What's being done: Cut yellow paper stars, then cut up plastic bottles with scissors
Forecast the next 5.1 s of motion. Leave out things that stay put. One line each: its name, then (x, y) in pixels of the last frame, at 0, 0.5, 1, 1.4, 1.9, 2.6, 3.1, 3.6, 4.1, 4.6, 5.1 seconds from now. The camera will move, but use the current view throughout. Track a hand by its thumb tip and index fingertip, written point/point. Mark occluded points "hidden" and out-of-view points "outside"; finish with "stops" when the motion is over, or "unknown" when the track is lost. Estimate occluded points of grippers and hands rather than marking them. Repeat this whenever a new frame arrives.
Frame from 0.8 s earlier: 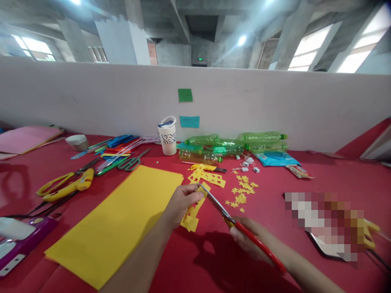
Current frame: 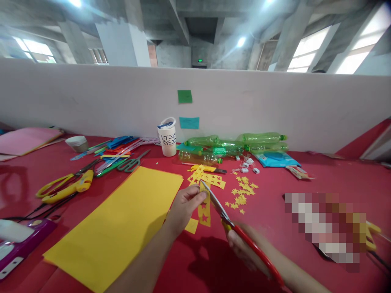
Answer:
red-handled scissors: (233, 226) (233, 226) (233, 226) (235, 219) (234, 218) (232, 228) stops
yellow paper strip with star cutouts: (205, 204) (207, 205) (205, 205) (198, 194) (196, 184) (184, 175) stops
left hand: (207, 192)/(204, 204) (208, 193)/(207, 203) (207, 192)/(206, 203) (197, 185)/(198, 187) (205, 189)/(212, 199) (196, 186)/(197, 197) stops
right hand: (227, 228)/(235, 245) (227, 229)/(236, 251) (226, 229)/(239, 247) (229, 219)/(237, 239) (229, 223)/(232, 237) (226, 234)/(234, 249) (226, 231)/(235, 247) unknown

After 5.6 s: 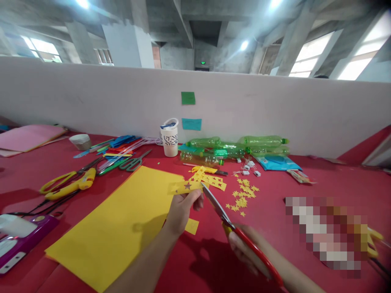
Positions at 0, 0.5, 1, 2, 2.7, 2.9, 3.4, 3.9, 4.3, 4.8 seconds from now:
yellow paper strip with star cutouts: (185, 188) (187, 196) (187, 195) (189, 176) (196, 172) (197, 171) (197, 172) stops
left hand: (199, 190)/(202, 202) (203, 191)/(205, 210) (202, 192)/(204, 210) (196, 187)/(198, 195) (196, 185)/(195, 195) stops

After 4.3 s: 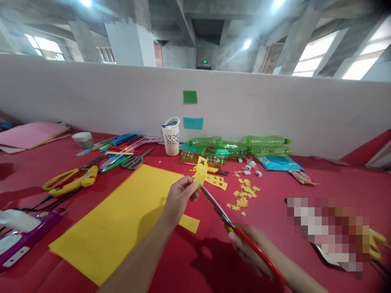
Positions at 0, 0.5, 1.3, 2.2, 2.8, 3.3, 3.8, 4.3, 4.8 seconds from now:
yellow paper strip with star cutouts: (201, 170) (202, 170) (193, 173) (194, 174) (193, 174) (203, 170) (205, 173) (213, 182) (213, 185)
left hand: (197, 184)/(196, 192) (196, 184)/(194, 192) (202, 188)/(200, 198) (203, 188)/(202, 198) (202, 188)/(201, 198) (198, 184)/(198, 193) stops

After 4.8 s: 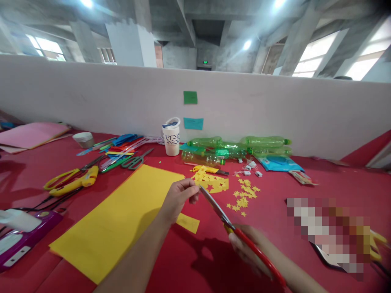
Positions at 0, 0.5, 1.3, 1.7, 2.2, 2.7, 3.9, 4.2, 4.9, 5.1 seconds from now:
yellow paper strip with star cutouts: (213, 185) (214, 189) (213, 185) (210, 177) (209, 176) (209, 176) (199, 179) (204, 194) (206, 199) (206, 199)

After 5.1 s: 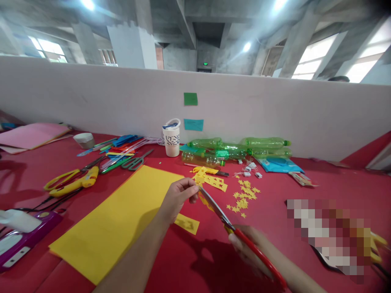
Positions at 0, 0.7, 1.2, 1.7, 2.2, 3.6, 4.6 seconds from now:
red-handled scissors: (234, 229) (234, 229) (233, 230) (233, 231) (233, 231) (260, 198) (253, 200)
yellow paper strip with star cutouts: (206, 200) (206, 202) (215, 195) (217, 194) (217, 196) (215, 187) (213, 189)
left hand: (198, 186)/(197, 191) (198, 186)/(197, 191) (199, 188)/(199, 197) (201, 190)/(199, 199) (201, 190)/(202, 199) (205, 177)/(204, 182) (188, 226)/(192, 220)
right hand: (226, 234)/(240, 249) (226, 236)/(240, 249) (228, 234)/(239, 250) (228, 235)/(237, 252) (227, 234)/(238, 250) (251, 196)/(251, 212) (243, 199)/(250, 214)

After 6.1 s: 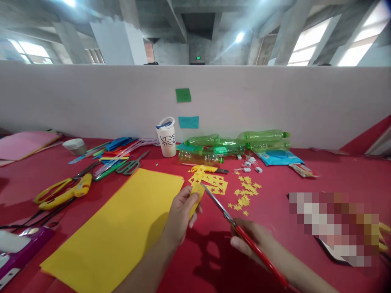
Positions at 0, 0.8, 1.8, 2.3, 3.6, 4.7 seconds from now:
red-handled scissors: (236, 228) (235, 233) (235, 234) (234, 233) (234, 235) (234, 237)
yellow paper strip with drawn stars: (194, 199) (197, 204) (197, 205) (197, 206) (194, 219) (208, 215)
left hand: (199, 193)/(198, 199) (201, 195)/(202, 203) (201, 195)/(201, 204) (201, 195)/(201, 204) (196, 197)/(196, 203) (198, 196)/(199, 207)
right hand: (230, 241)/(242, 244) (228, 243)/(240, 252) (227, 243)/(241, 254) (226, 242)/(241, 253) (229, 242)/(241, 254) (228, 240)/(239, 260)

